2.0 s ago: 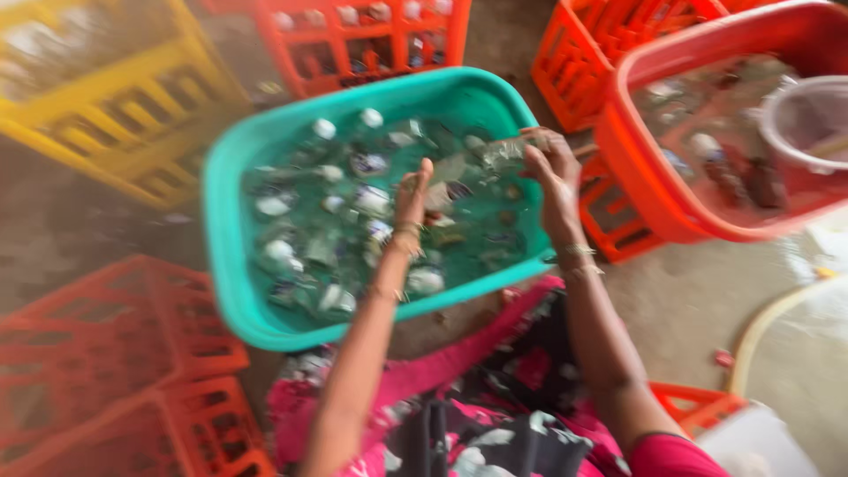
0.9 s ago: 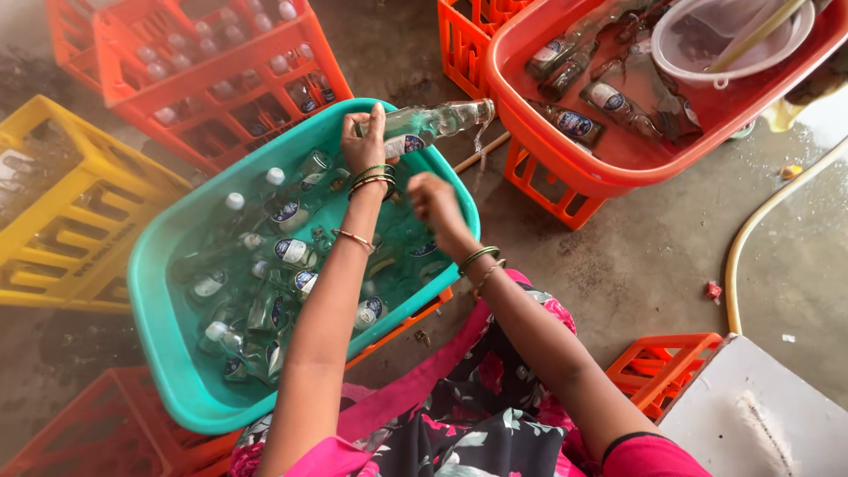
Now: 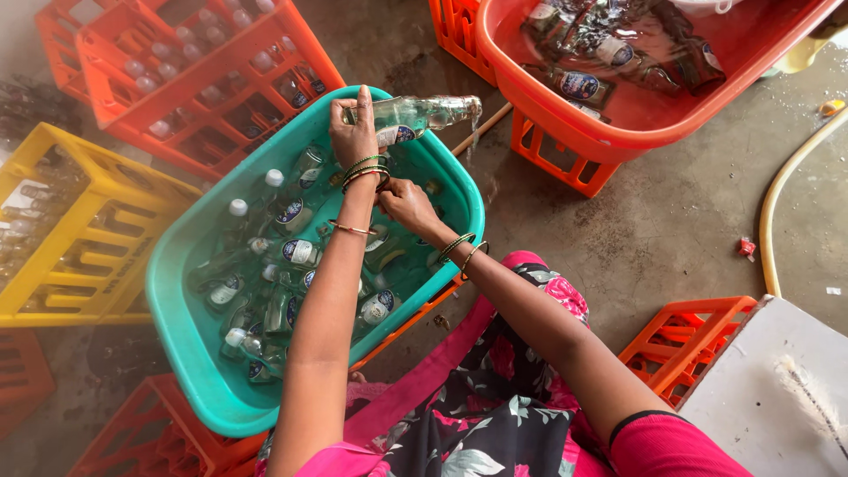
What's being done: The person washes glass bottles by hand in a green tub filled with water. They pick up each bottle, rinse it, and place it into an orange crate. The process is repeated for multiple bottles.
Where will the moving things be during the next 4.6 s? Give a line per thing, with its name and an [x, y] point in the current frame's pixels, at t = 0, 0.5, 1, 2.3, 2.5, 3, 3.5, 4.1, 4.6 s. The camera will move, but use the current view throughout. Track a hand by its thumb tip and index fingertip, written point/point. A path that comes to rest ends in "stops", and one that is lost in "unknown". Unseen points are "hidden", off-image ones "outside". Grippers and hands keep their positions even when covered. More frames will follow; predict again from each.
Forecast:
clear glass soda bottle with blue label: [409, 117] [416, 116] [418, 116] [431, 138] [421, 132] [425, 139] [427, 137] [431, 135] [435, 135]
left hand: [362, 80]/[362, 106] [374, 72]/[368, 100] [384, 71]/[370, 97] [366, 115]/[379, 128] [352, 132]/[374, 133] [358, 117]/[374, 126] [363, 106]/[374, 117] [374, 98]/[382, 112] [380, 98]/[385, 113]
right hand: [383, 193]/[375, 200] [383, 201]/[380, 212] [385, 206]/[380, 214] [383, 208]/[392, 210] [384, 218]/[395, 214] [384, 219]/[392, 219] [383, 217]/[391, 226] stops

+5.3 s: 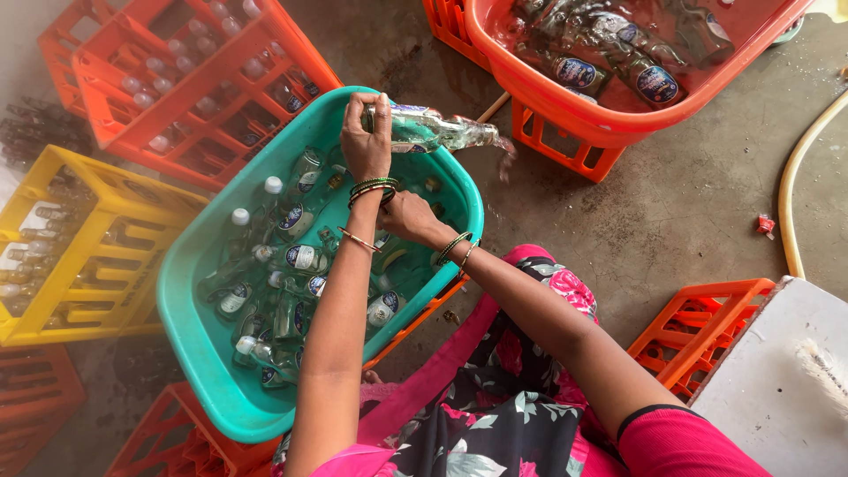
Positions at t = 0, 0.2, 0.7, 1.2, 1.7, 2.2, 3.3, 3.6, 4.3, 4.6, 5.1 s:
clear glass soda bottle with blue label: [428, 130] [429, 129] [421, 138] [360, 203] [377, 204] [378, 203] [387, 196] [385, 194] [348, 225] [366, 231] [345, 237]
left hand: [383, 89]/[381, 103] [390, 89]/[385, 100] [388, 102]/[379, 106] [321, 182]/[328, 192] [367, 190]/[341, 197] [367, 200]/[339, 201] [370, 191]/[355, 188] [369, 191]/[358, 188] [312, 249]/[306, 231] [324, 249]/[336, 247] [315, 250]/[307, 247]
right hand: [375, 214]/[381, 217] [375, 216]/[382, 217] [381, 222]/[379, 224] [389, 195]/[377, 170] [413, 205]/[405, 180] [405, 198]/[389, 169] [417, 200]/[405, 167] [412, 197]/[405, 166] [380, 172]/[390, 186] [388, 178]/[407, 201] [381, 191]/[397, 203]

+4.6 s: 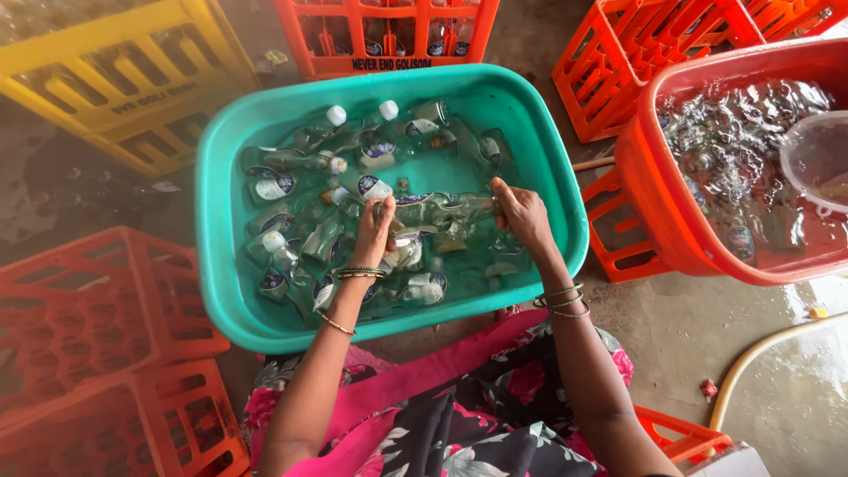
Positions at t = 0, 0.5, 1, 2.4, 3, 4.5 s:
clear glass soda bottle with blue label: [437, 211] [422, 205] [421, 193] [492, 141] [517, 126] hidden
left hand: [388, 201]/[391, 205] [395, 201]/[380, 191] [402, 182]/[382, 172] [524, 130]/[478, 98] [515, 207]/[494, 182] outside
right hand: [498, 181]/[492, 209] [484, 187]/[481, 205] [484, 182]/[477, 198] [526, 159]/[499, 171] [493, 181]/[481, 186] [453, 233]/[452, 224]

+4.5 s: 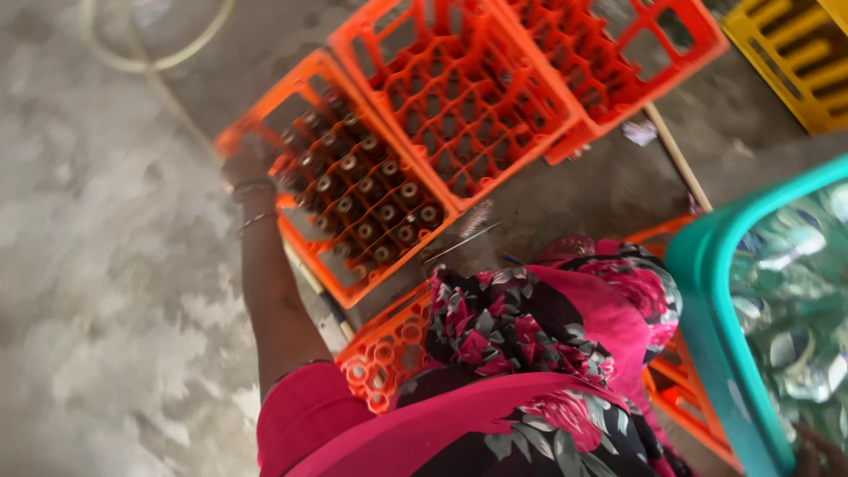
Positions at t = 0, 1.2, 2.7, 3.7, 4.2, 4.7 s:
white-capped glass soda bottle with blue label: hidden [839, 325] outside outside outside outside
left hand: [268, 148]/[256, 147] [437, 82]/[443, 81] [808, 390]/[804, 372] [825, 345]/[815, 334] [810, 311]/[792, 305] [831, 294]/[814, 307]
right hand: [785, 402]/[791, 396] [783, 317]/[831, 334] outside outside/[775, 433] [787, 426]/[816, 414] [779, 419]/[803, 410]

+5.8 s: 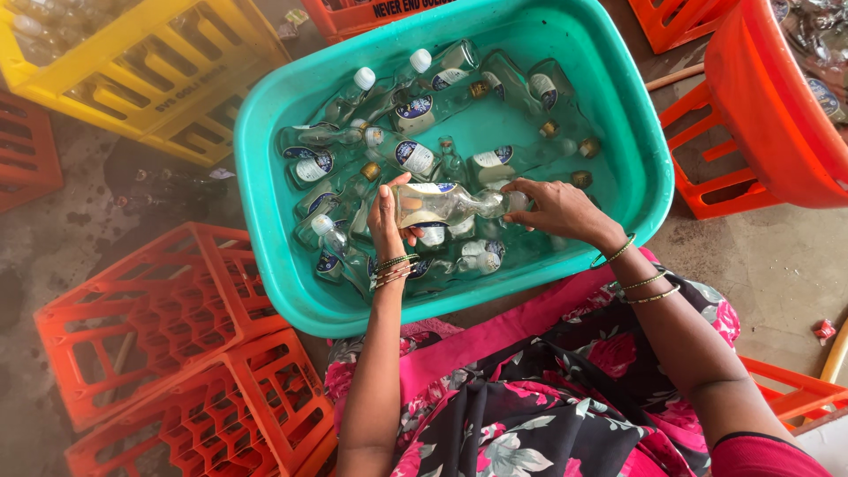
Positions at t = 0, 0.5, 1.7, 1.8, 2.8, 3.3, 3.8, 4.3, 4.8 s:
white-capped glass soda bottle with blue label: [453, 204] [453, 204] [480, 197] [476, 190] [477, 192] [475, 192] stops
left hand: [379, 188]/[407, 178] [376, 187]/[403, 175] [439, 227]/[417, 194] [427, 211]/[411, 183] [429, 186]/[424, 184] [430, 194]/[422, 177] stops
right hand: [509, 218]/[505, 191] [507, 221]/[504, 195] [515, 163]/[525, 166] [514, 160]/[523, 166] [526, 202]/[529, 174] [523, 207]/[526, 174] [520, 208]/[524, 173] stops

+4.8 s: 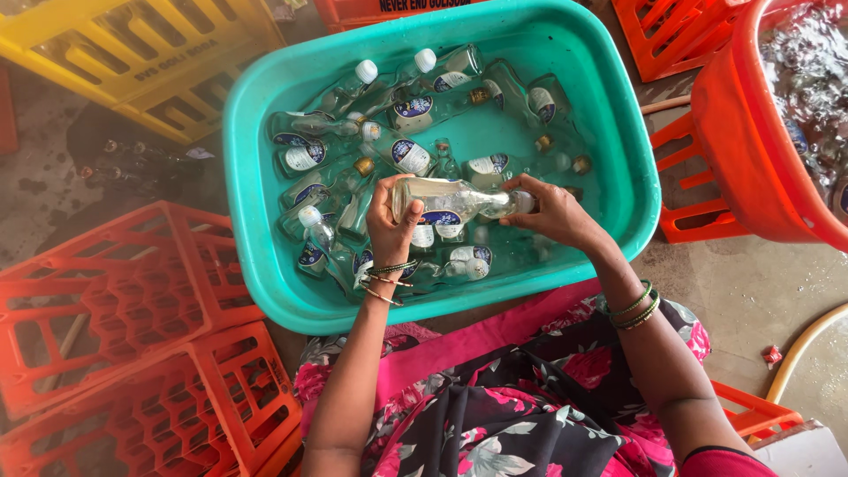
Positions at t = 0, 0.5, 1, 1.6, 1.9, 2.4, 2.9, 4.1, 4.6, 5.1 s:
white-capped glass soda bottle with blue label: [458, 201] [458, 203] [458, 203] [458, 203] [458, 203] [458, 203] [458, 203] [395, 188] [395, 189] [399, 166]
left hand: [419, 203]/[410, 180] [423, 202]/[410, 179] [422, 202]/[410, 179] [421, 204]/[409, 181] [421, 204]/[409, 181] [421, 204]/[409, 180] [422, 203]/[409, 180] [360, 172]/[367, 162] [364, 169]/[375, 167] [374, 169]/[388, 141]
right hand: [502, 224]/[506, 190] [501, 225]/[504, 193] [501, 225]/[502, 192] [501, 225]/[502, 194] [500, 226]/[502, 194] [501, 226]/[502, 194] [501, 225]/[502, 194] [481, 141]/[471, 149] [384, 195]/[389, 167] [462, 168]/[450, 176]

